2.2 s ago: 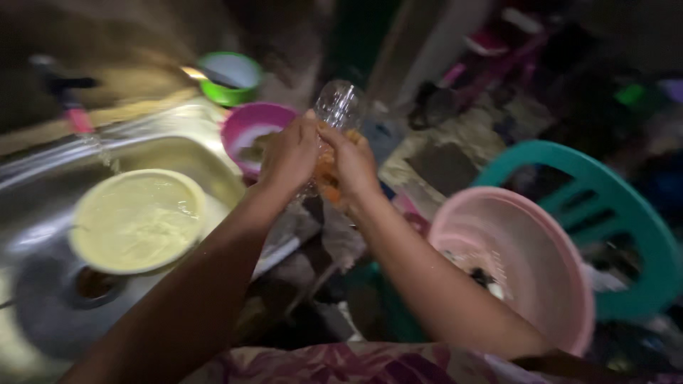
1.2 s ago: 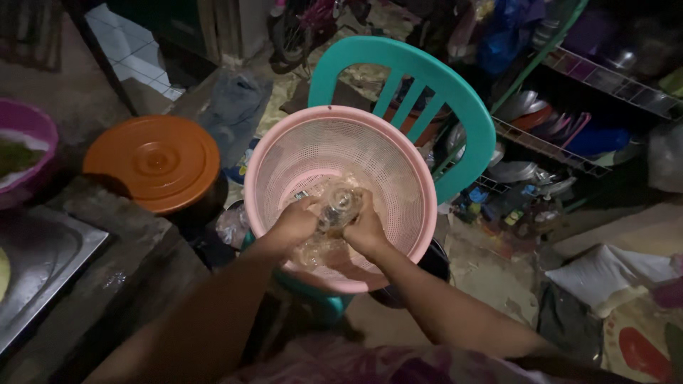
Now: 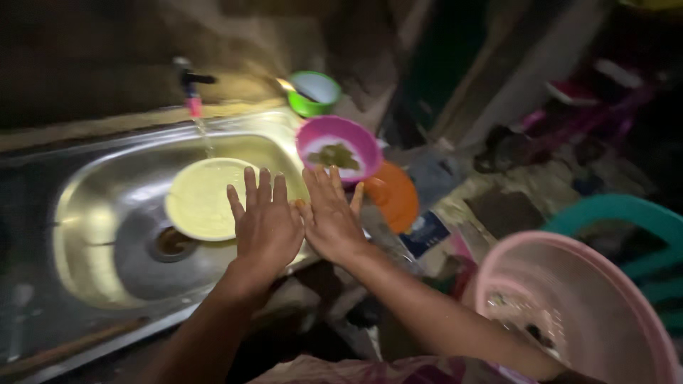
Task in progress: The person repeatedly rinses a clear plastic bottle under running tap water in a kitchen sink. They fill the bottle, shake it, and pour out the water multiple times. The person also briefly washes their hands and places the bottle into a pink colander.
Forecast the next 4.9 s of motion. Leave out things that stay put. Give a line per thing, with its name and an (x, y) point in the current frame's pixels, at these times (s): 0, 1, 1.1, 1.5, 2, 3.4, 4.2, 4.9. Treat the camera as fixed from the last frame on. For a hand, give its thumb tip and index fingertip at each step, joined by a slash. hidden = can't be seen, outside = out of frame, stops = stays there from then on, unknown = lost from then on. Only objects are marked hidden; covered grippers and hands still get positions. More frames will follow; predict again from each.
clear plastic bottle with small label: hidden outside outside outside outside (243, 157) (283, 134) (267, 134)
left hand: (296, 210)/(281, 176) outside outside outside outside (231, 158)/(242, 162) (269, 125)/(278, 132) (247, 125)/(268, 135)
right hand: (301, 204)/(310, 170) (68, 199)/(71, 165) (50, 204)/(51, 167) outside (20, 194)/(35, 161) (272, 133)/(271, 141) (313, 115)/(309, 122) (290, 113)/(300, 112)

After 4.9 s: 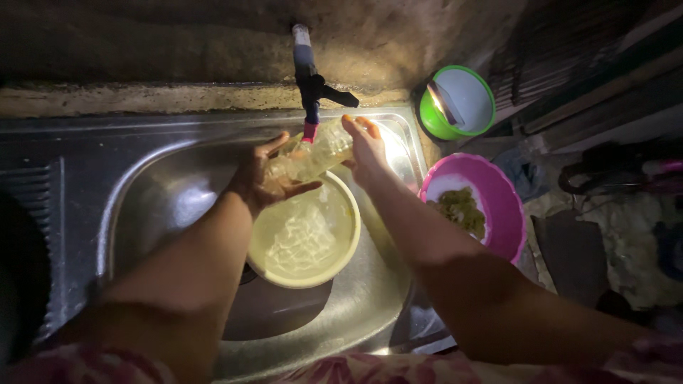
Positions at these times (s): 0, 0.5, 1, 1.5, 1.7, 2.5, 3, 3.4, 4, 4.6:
clear plastic bottle with small label: (309, 157) (315, 160) (245, 195) (315, 179) (324, 181) (311, 204) stops
left hand: (281, 133)/(306, 148) (282, 144)/(298, 146) (206, 196)/(228, 191) (289, 169)/(298, 164) (303, 166)/(311, 161) (327, 176)/(322, 164) (327, 172)/(321, 158) (327, 174)/(323, 162) (326, 172)/(320, 160) (327, 171)/(320, 156)
right hand: (345, 120)/(356, 116) (345, 125)/(355, 120) (265, 162)/(282, 141) (353, 154)/(357, 147) (361, 158)/(360, 152) (329, 218)/(309, 239) (324, 220)/(304, 239) (325, 220)/(304, 237) stops

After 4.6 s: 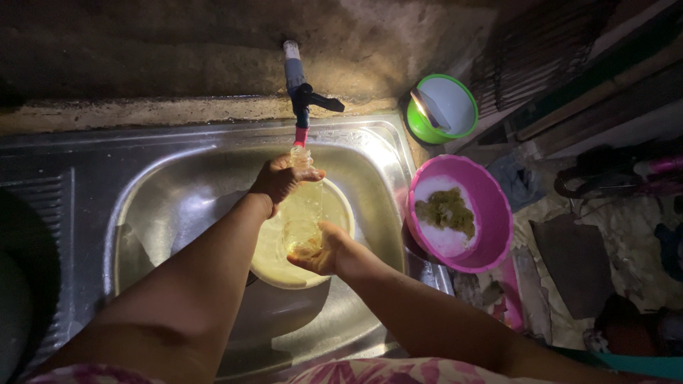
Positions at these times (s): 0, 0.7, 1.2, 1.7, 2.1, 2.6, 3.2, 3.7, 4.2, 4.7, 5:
clear plastic bottle with small label: (305, 207) (304, 206) (305, 206) (305, 207) (296, 205) (291, 196) (291, 203) (287, 197) (289, 202) (281, 199) (304, 195)
left hand: (321, 174)/(314, 161) (320, 173)/(312, 158) (319, 175)/(315, 165) (315, 170)/(310, 165) (245, 159)/(288, 181) (239, 174)/(272, 180) (243, 183)/(273, 189) (246, 161)/(259, 168) (240, 190)/(260, 190) (222, 169)/(250, 180) (278, 143)/(277, 153)
right hand: (320, 222)/(300, 236) (319, 223)/(299, 234) (316, 221)/(296, 230) (321, 216)/(306, 223) (336, 172)/(351, 181) (335, 156)/(338, 158) (349, 158)/(338, 171) (346, 178)/(328, 185) (347, 160)/(339, 171) (333, 174)/(327, 169) (335, 191)/(319, 198)

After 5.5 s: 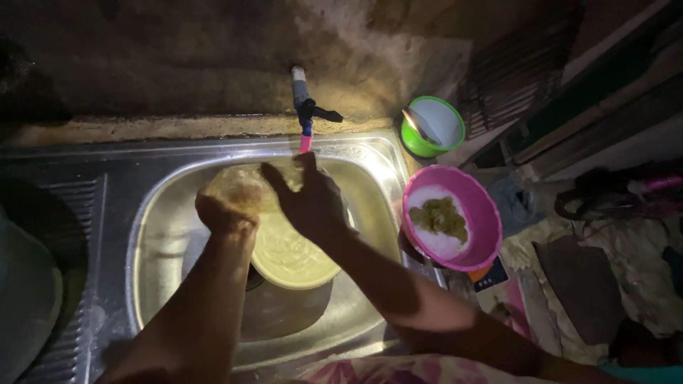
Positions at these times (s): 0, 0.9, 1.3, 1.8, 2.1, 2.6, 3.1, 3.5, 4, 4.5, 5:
clear plastic bottle with small label: (259, 187) (270, 196) (294, 209) (275, 187) (282, 175) (314, 170) (312, 179) (281, 170) (267, 167) (310, 205) (309, 204)
left hand: (203, 178)/(224, 177) (226, 172)/(230, 184) (269, 160)/(235, 159) (241, 175)/(218, 186) (251, 170)/(248, 178) (285, 133)/(313, 151) (280, 140)/(293, 153) (232, 152)/(240, 152) (208, 149)/(225, 158) (314, 161)/(307, 157) (302, 140)/(307, 147)
right hand: (269, 171)/(299, 158) (274, 175)/(301, 170) (335, 196)/(313, 221) (299, 170)/(308, 163) (288, 157)/(306, 147) (301, 180)/(323, 145) (321, 191)/(338, 180) (310, 173)/(321, 159) (302, 162)/(307, 150) (331, 226)/(319, 233) (330, 225)/(317, 231)

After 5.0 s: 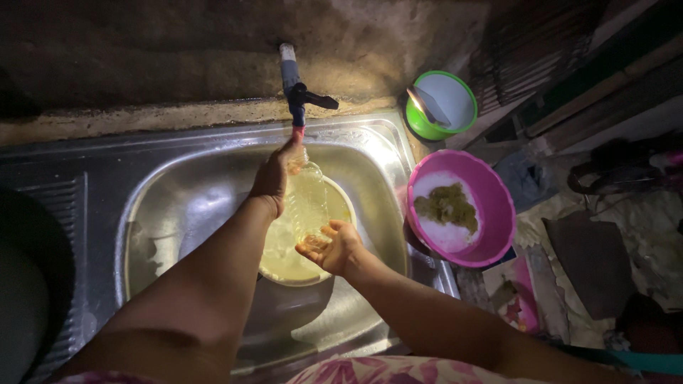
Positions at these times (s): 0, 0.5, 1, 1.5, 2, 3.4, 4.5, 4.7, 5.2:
clear plastic bottle with small label: (308, 203) (308, 200) (309, 199) (308, 200) (308, 200) (307, 212) (292, 212) (290, 219) (272, 219)
left hand: (296, 136)/(304, 142) (260, 128)/(299, 145) (261, 127)/(300, 147) (262, 127)/(302, 149) (262, 127)/(303, 149) (280, 151)/(290, 172) (252, 154)/(257, 160) (236, 183)/(263, 193) (205, 201)/(249, 198)
right hand: (332, 223)/(319, 229) (332, 222)/(317, 227) (331, 220)/(313, 227) (330, 221)/(309, 227) (331, 221)/(310, 226) (344, 214)/(335, 218) (342, 208)/(316, 208) (350, 192)/(333, 199) (332, 173)/(330, 170)

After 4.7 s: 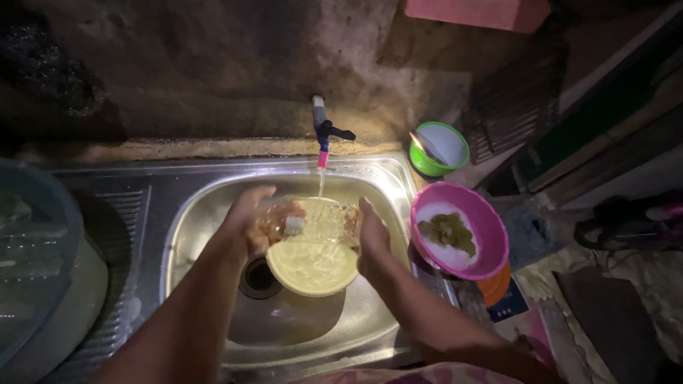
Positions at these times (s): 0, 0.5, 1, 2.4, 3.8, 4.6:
clear plastic bottle with small label: (311, 221) (298, 215) (323, 210) (282, 202) (290, 213) (272, 207)
left hand: (272, 188)/(290, 201) (251, 196)/(282, 199) (285, 171)/(296, 177) (212, 187)/(260, 186) (236, 151)/(250, 171) (228, 166)/(213, 171)
right hand: (359, 200)/(345, 208) (346, 179)/(344, 182) (372, 198)/(353, 197) (321, 166)/(328, 147) (325, 208)/(308, 214) (313, 203)/(303, 213)

